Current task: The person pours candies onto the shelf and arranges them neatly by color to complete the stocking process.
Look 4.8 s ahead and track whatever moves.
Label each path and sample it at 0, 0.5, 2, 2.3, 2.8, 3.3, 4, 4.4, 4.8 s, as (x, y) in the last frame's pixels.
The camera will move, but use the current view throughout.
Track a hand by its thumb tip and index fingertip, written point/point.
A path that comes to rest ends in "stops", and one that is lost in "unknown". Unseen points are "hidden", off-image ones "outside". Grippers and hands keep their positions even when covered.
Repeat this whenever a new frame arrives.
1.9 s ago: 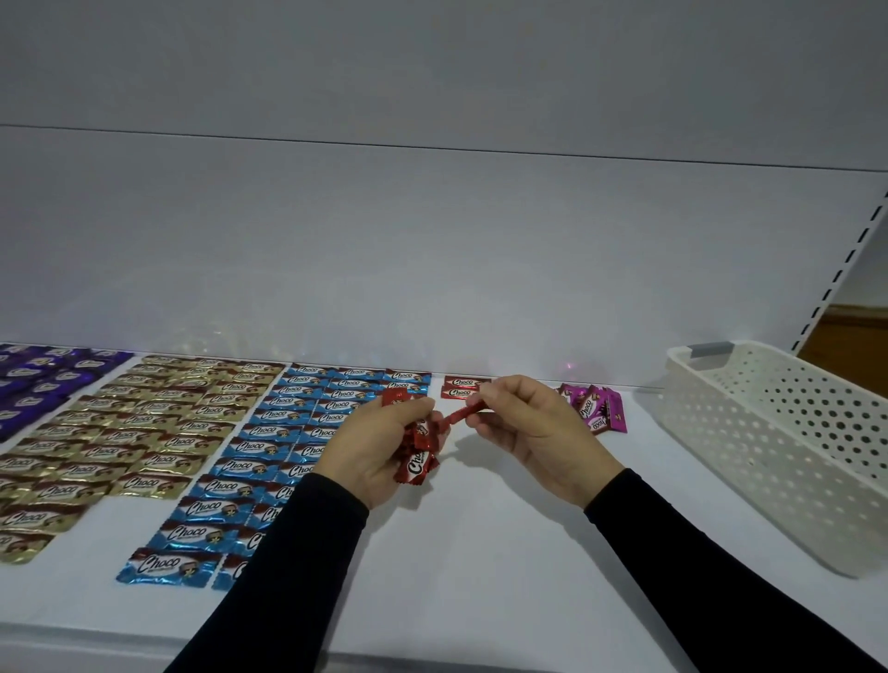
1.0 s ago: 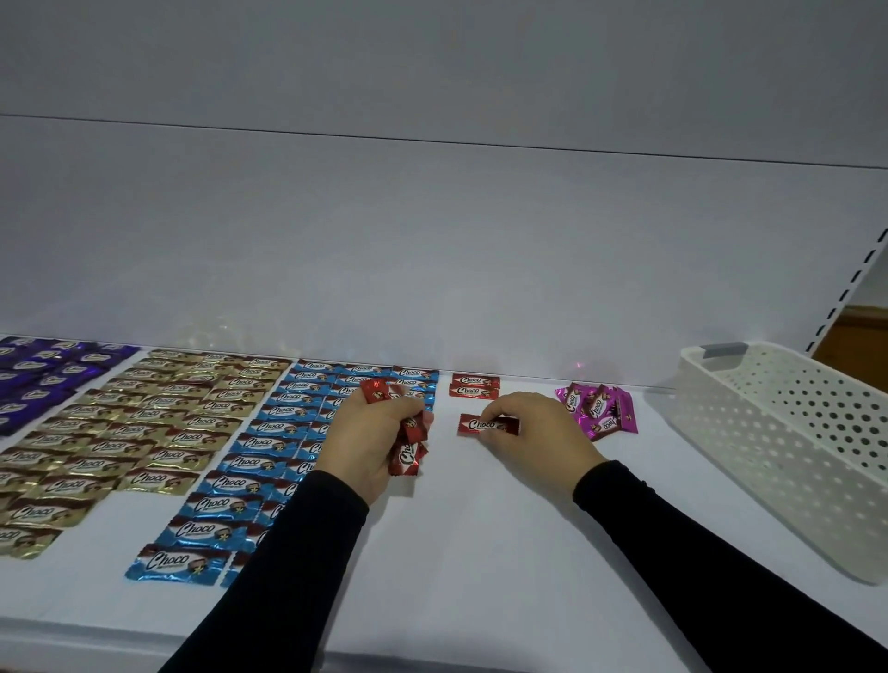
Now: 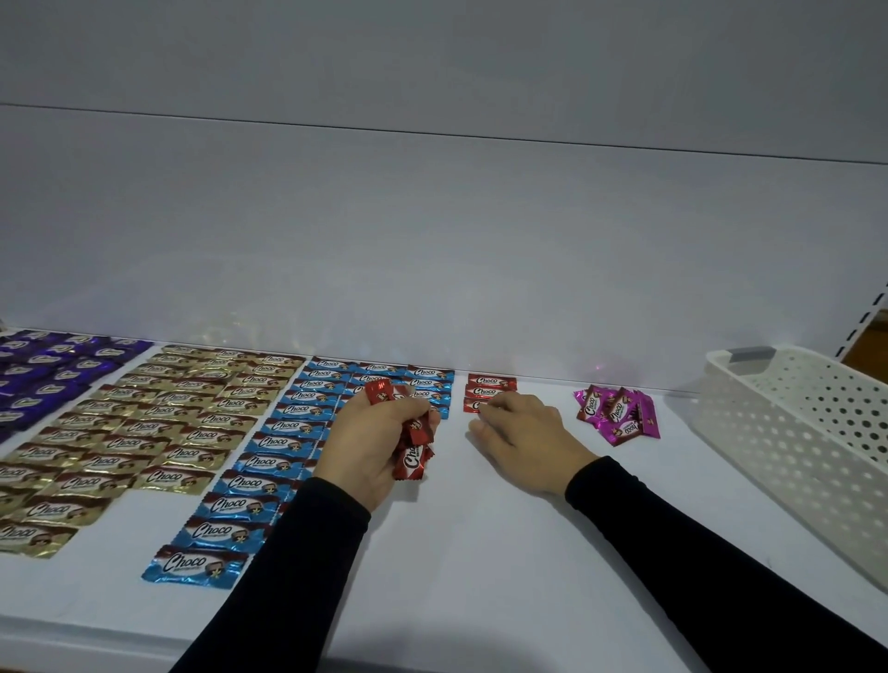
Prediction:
bunch of red Choco candies: (411, 433) (414, 436) (435, 464) (427, 461) (424, 459) (419, 459) (423, 460) (430, 439) (422, 456)
red Choco candy: hidden hidden (496, 436) (501, 434) (489, 427) (480, 416) (480, 416) (487, 422) (487, 422)
red Choco candy: hidden hidden hidden hidden hidden hidden hidden (448, 461) (477, 435)
left hand: (427, 401)/(414, 392) (432, 402)/(420, 396) (472, 438)/(464, 432) (460, 426)/(451, 422) (459, 423)/(449, 419) (453, 425)/(444, 420) (458, 421)/(445, 420) (434, 407)/(438, 410) (428, 425)/(423, 413)
right hand: (476, 421)/(484, 431) (476, 418)/(482, 424) (488, 446)/(489, 423) (496, 437)/(491, 417) (491, 440)/(484, 427) (483, 436)/(487, 448) (488, 432)/(483, 428) (442, 479)/(472, 450) (499, 442)/(494, 431)

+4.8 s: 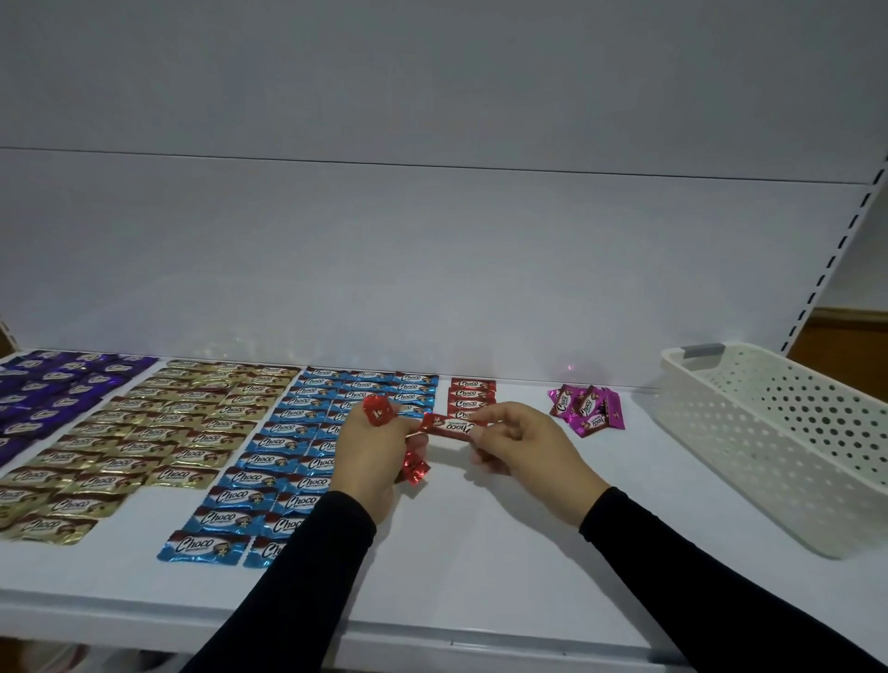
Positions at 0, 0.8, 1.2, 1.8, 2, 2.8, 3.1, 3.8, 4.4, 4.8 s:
bunch of red Choco candies: (405, 447) (416, 448) (410, 450) (396, 463) (401, 455) (399, 456) (408, 454) (410, 484) (392, 479) (400, 468)
red Choco candy: (454, 427) (478, 435) (459, 440) (467, 441) (459, 440) (454, 425) (452, 426) (463, 433) stops
red Choco candy: hidden hidden hidden hidden hidden hidden hidden (455, 459) (475, 464) (463, 453)
left hand: (410, 419)/(406, 409) (456, 430)/(450, 432) (444, 430)/(442, 429) (403, 407)/(409, 425) (400, 417)/(410, 428) (407, 416)/(404, 417) (421, 436)/(417, 424) (439, 443)/(435, 440) (402, 429)/(403, 432) (397, 457)/(405, 441)
right hand: (473, 432)/(469, 423) (469, 430)/(473, 396) (465, 456)/(464, 444) (471, 440)/(468, 439) (450, 463)/(459, 461) (451, 443)/(460, 453) (459, 425)/(446, 432) (469, 455)/(473, 441) (477, 466)/(477, 464) (466, 463)/(459, 459)

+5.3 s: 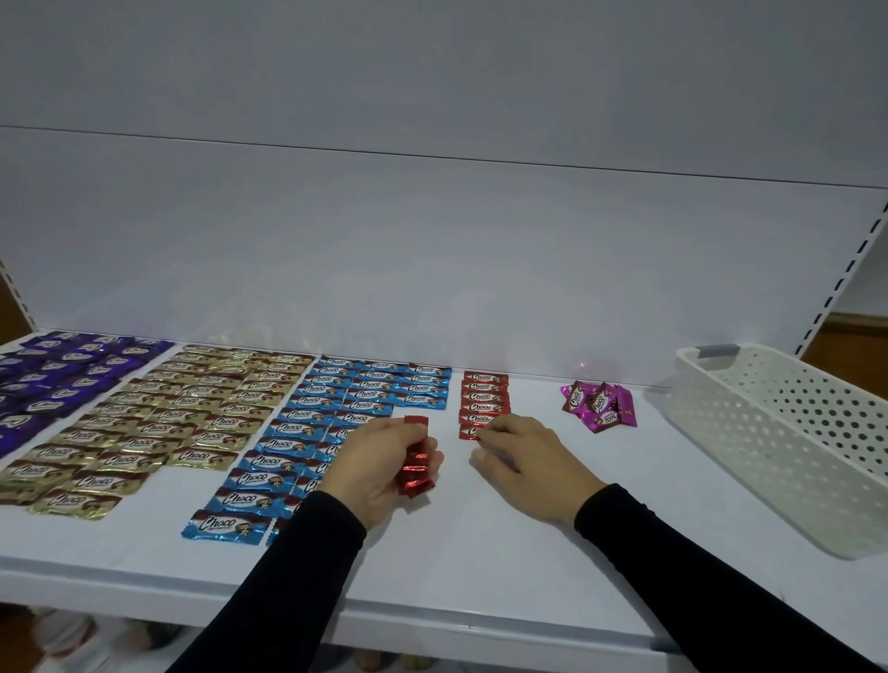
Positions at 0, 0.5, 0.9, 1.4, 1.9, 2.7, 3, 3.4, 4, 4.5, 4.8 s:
bunch of red Choco candies: (415, 457) (423, 495) (426, 490) (426, 476) (413, 461) (417, 457) (427, 481) (418, 510) (403, 507) (419, 476) (412, 479)
red Choco candy: hidden (470, 447) (484, 462) (481, 477) (492, 473) (473, 448) (482, 459) stops
red Choco candy: hidden hidden hidden hidden hidden hidden hidden (480, 463) (491, 489) (484, 483) (474, 476)
left hand: (426, 435)/(419, 429) (465, 461)/(460, 450) (455, 453)/(454, 449) (463, 444)/(458, 435) (435, 433)/(435, 427) (422, 441)/(425, 435) (454, 446)/(452, 446) (459, 457)/(465, 472) (417, 450)/(423, 453) (422, 461)/(427, 460) (417, 455)/(424, 455)
right hand: (475, 449)/(490, 462) (479, 439)/(475, 424) (499, 471)/(492, 442) (481, 482)/(474, 454) (484, 474)/(477, 467) (474, 466)/(489, 478) (483, 435)/(469, 436) (496, 458)/(493, 443) (492, 491)/(490, 481) (487, 490)/(482, 486) (476, 484)/(474, 481)

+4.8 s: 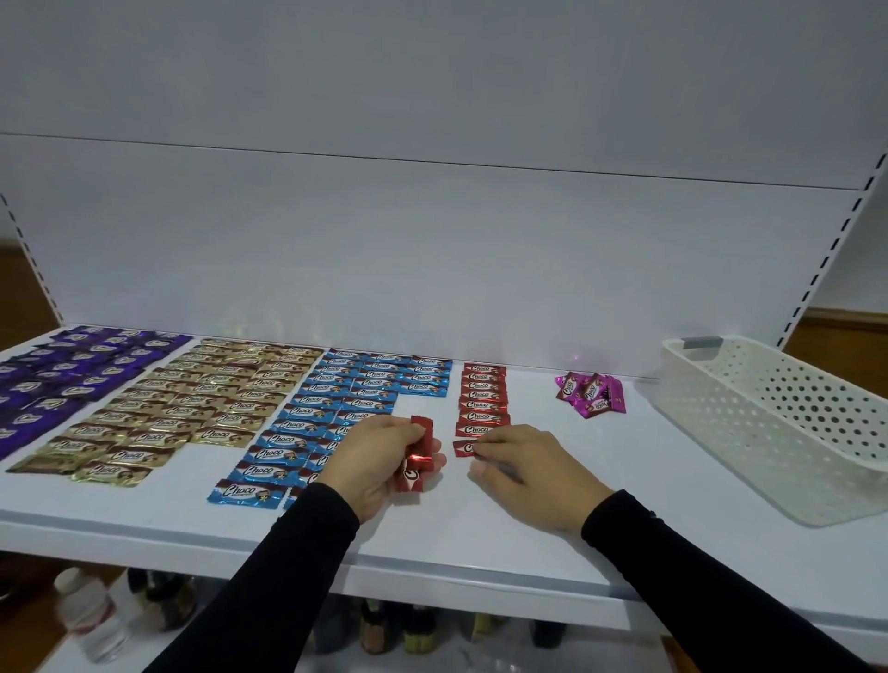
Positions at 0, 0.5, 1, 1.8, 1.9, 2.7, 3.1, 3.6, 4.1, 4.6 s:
red Choco candy: hidden hidden (469, 457) (482, 473) (481, 472) (471, 462) (475, 462) (479, 461) stops
red Choco candy: hidden hidden (416, 483) (407, 456) (407, 458) (424, 459) (460, 459) (490, 477) (480, 489) (477, 478)
left hand: (419, 432)/(426, 432) (442, 461)/(441, 438) (448, 452)/(446, 449) (408, 448)/(414, 413) (409, 450)/(413, 416) (433, 459)/(425, 429) (452, 441)/(460, 452) (466, 474)/(458, 460) (465, 475)/(439, 460) (467, 502)/(437, 443)
right hand: (473, 458)/(472, 458) (479, 436)/(470, 434) (482, 455)/(487, 444) (486, 472)/(476, 467) (482, 480)/(471, 469) (479, 465)/(470, 451) (490, 444)/(486, 437) (479, 487)/(475, 467) (491, 491)/(477, 481) (493, 505)/(480, 478)

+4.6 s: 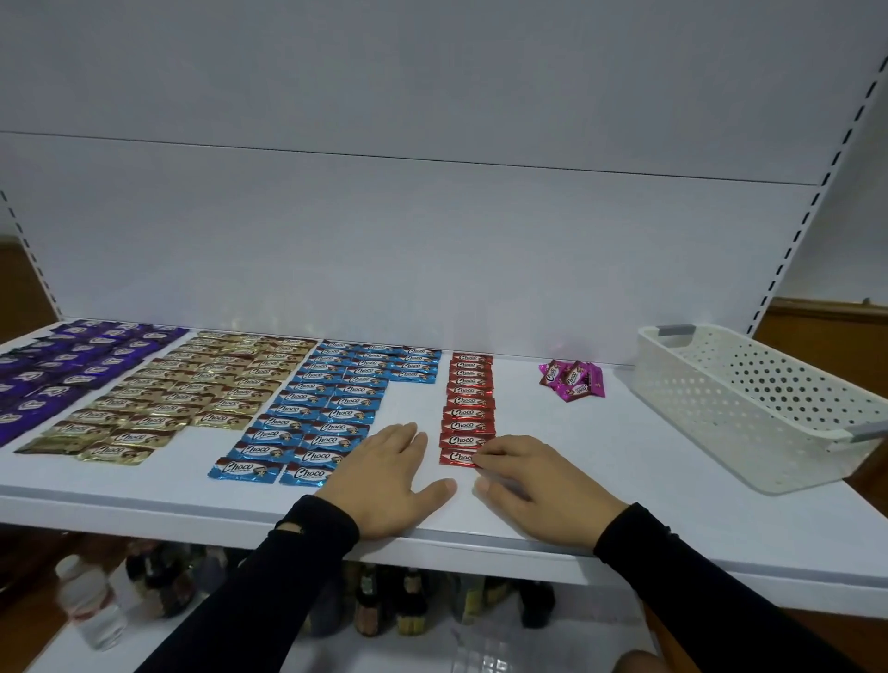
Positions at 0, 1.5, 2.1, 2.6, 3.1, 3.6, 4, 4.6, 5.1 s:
bunch of pink Choco candies: (572, 379) (567, 372) (568, 388) (578, 391) (569, 386) (525, 378) (525, 383) (526, 380) (505, 369)
pink Choco candy: hidden hidden hidden hidden hidden (568, 397) (561, 378) hidden hidden
pink Choco candy: hidden hidden hidden hidden hidden hidden (608, 432) (614, 433) (565, 414)
left hand: (452, 475)/(425, 424) (571, 395)/(554, 374) (572, 408)/(556, 385) (568, 400)/(567, 396) (575, 380)/(585, 388) (528, 382)/(530, 386) (528, 385)/(522, 381) (535, 376)/(525, 379) (514, 363)/(507, 367)
right hand: (475, 476)/(465, 454) (579, 373)/(565, 383) (579, 387)/(582, 399) (602, 376)/(602, 371) (587, 380)/(582, 375) (560, 397)/(578, 402) (563, 382)/(569, 385) (597, 408)/(602, 409) (585, 402)/(585, 397)

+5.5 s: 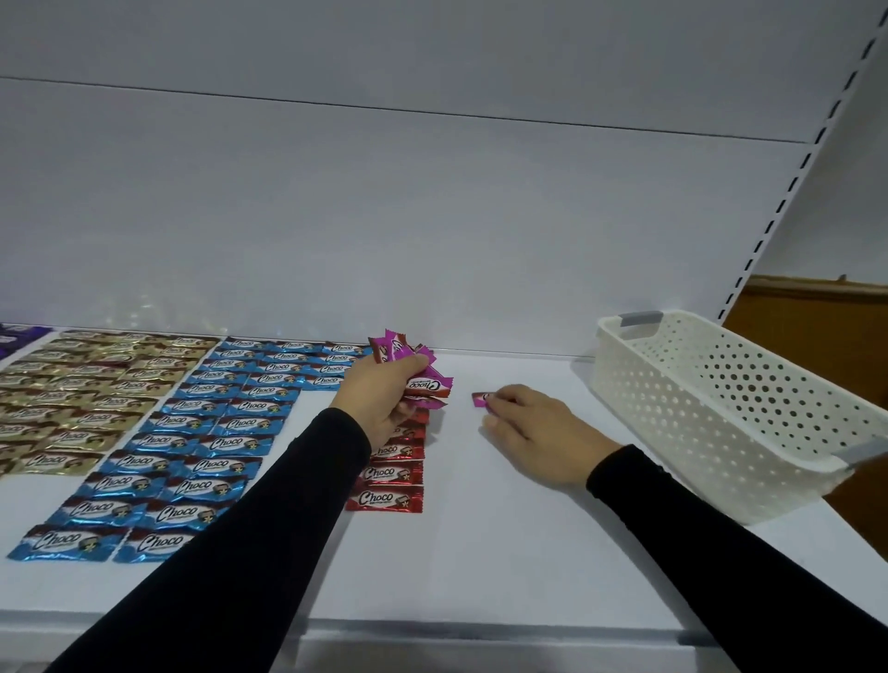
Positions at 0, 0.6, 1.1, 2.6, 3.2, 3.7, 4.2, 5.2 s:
pink Choco candy: (487, 400) (462, 356) (471, 352) stops
pink Choco candy: hidden hidden (449, 375) (482, 406) (468, 376) (464, 364) (469, 365) (477, 366)
pink Choco candy: hidden hidden hidden hidden hidden hidden (451, 372) (471, 389)
left hand: (427, 360)/(421, 365) (426, 360)/(414, 362) (438, 354)/(433, 361) (415, 342)/(410, 354) (421, 343)/(415, 352) (426, 359)/(423, 362) (435, 350)/(439, 370) (430, 353)/(427, 362)
right hand: (489, 416)/(494, 425) (461, 370)/(470, 378) (452, 382)/(448, 351) (488, 399)/(483, 406) (462, 391)/(483, 405) (462, 373)/(462, 368) (477, 365)/(470, 359) (480, 392)/(476, 394)

